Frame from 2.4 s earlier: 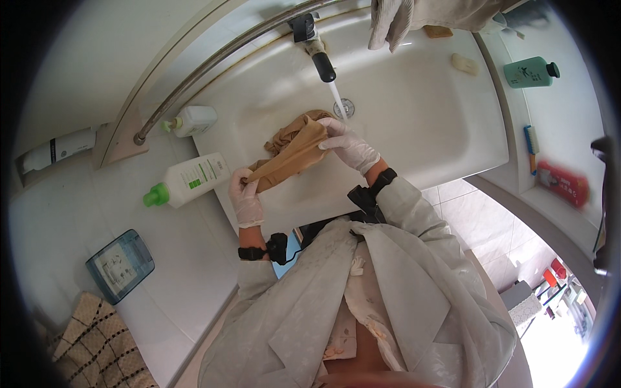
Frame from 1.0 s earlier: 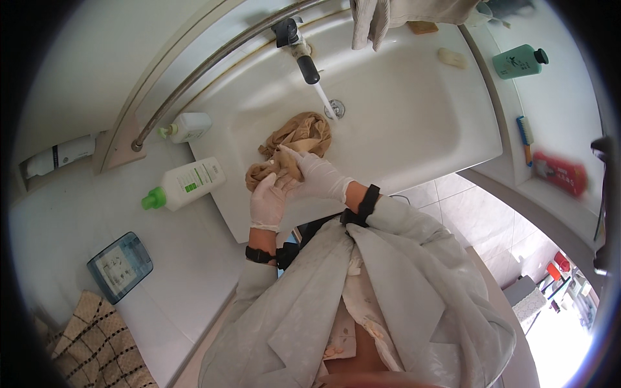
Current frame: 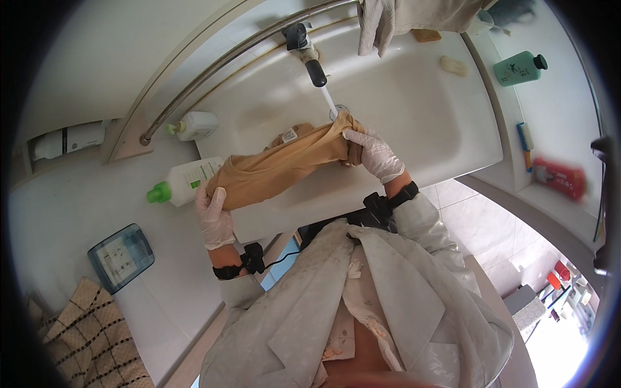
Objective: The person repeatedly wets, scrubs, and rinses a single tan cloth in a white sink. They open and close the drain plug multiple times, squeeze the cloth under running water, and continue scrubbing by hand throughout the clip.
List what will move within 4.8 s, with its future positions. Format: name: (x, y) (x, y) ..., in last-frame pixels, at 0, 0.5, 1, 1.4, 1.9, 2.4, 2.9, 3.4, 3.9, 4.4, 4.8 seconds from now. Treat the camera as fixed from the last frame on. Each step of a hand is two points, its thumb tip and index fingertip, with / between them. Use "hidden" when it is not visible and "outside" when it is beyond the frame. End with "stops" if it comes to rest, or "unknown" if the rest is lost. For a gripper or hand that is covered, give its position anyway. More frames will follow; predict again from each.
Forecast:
tan cloth: (284, 164) (290, 160) (295, 159) stops
left hand: (219, 189)/(218, 175) (232, 175)/(225, 180) (245, 182)/(239, 170) (242, 187)/(245, 168) (244, 183)/(243, 158) (247, 183)/(236, 154) (256, 160)/(247, 150) (264, 158)/(264, 155) (264, 160)/(267, 159) (272, 161)/(274, 158) (262, 162)/(265, 160)
right hand: (345, 131)/(338, 130) (344, 131)/(335, 130) (344, 136)/(335, 128) (347, 136)/(342, 131) (343, 138)/(336, 127) (343, 143)/(338, 132) (337, 138)/(332, 131) (304, 158)/(301, 143) (296, 161)/(294, 155) (289, 166)/(289, 156) (308, 152)/(304, 150)

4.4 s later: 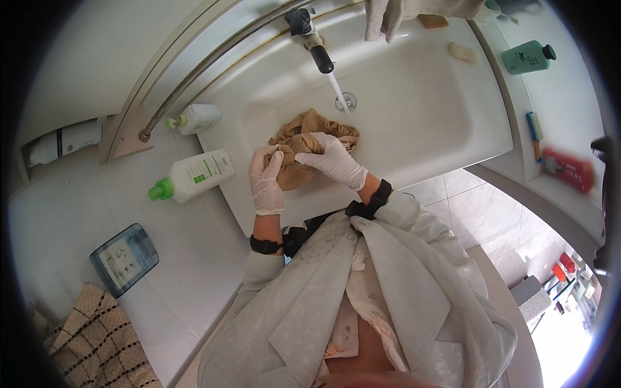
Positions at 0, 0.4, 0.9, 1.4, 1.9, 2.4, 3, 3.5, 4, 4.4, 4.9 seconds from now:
tan cloth: (301, 144) (302, 147) (291, 151) (304, 142) (293, 155) (290, 166) (329, 143) (328, 146) (345, 144) (355, 114) (351, 100)
left hand: (278, 152)/(280, 149) (268, 153)/(271, 151) (212, 161)/(213, 156) (275, 162)/(267, 149) (254, 180)/(256, 177) (223, 164)/(228, 158) (294, 68)/(289, 33) (299, 92)/(288, 63) (319, 147)/(309, 135) (350, 130)/(328, 103) (351, 117)/(342, 103)
right hand: (296, 156)/(296, 146) (316, 142)/(311, 140) (347, 123)/(332, 123) (317, 157)/(306, 142) (319, 170)/(308, 139) (344, 162)/(339, 143) (333, 175)/(330, 164) (350, 122)/(345, 110) (369, 123)/(367, 112) (370, 125)/(370, 94) (363, 103)/(358, 93)

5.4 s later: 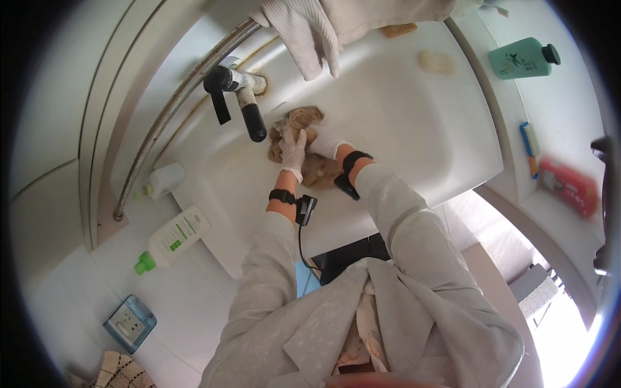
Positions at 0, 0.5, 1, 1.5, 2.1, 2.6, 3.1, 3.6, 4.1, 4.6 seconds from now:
tan cloth: (309, 144) (319, 159) (319, 136) (322, 143) (324, 167) (323, 131) (324, 129) (324, 136) (317, 140) (321, 123)
left hand: (302, 127)/(287, 128) (310, 196)/(302, 179) (328, 158)/(304, 121) (307, 139)/(293, 142) (288, 178)/(286, 170) (318, 153)/(308, 122) (322, 177)/(305, 136) (328, 156)/(314, 138) (293, 184)/(276, 159) (326, 153)/(314, 121)
right hand: (311, 148)/(306, 133) (347, 161)/(348, 142) (323, 127)/(312, 117) (329, 130)/(327, 114) (350, 146)/(352, 140) (332, 141)/(319, 125) (338, 133)/(326, 110) (316, 143)/(323, 145) (347, 136)/(343, 122) (332, 140)/(325, 120)

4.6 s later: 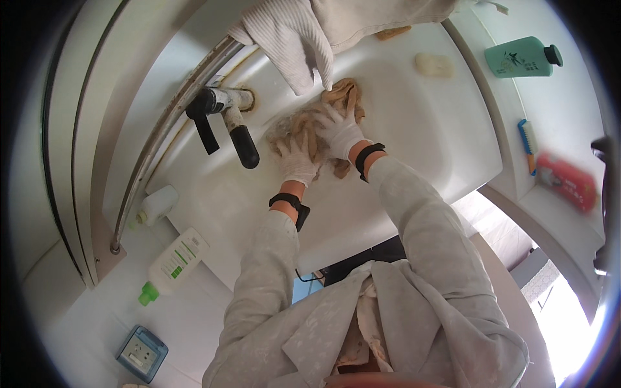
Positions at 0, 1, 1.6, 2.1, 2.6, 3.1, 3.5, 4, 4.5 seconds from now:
tan cloth: (312, 131) (319, 188) (317, 143) (311, 141) (302, 172) (323, 163) (316, 136) (319, 147) (321, 145)
left hand: (320, 161)/(305, 130) (301, 181)/(297, 172) (319, 162)/(302, 136) (299, 158)/(265, 144) (283, 161)/(299, 156) (318, 196)/(302, 171) (317, 160)/(302, 129) (323, 177)/(295, 150) (328, 168)/(308, 151)
right hand: (326, 149)/(317, 128) (329, 173)/(337, 171) (325, 153)/(312, 129) (340, 140)/(331, 107) (299, 186)/(303, 180) (344, 174)/(335, 151) (329, 141)/(309, 120) (330, 140)/(325, 117) (306, 142)/(313, 142)

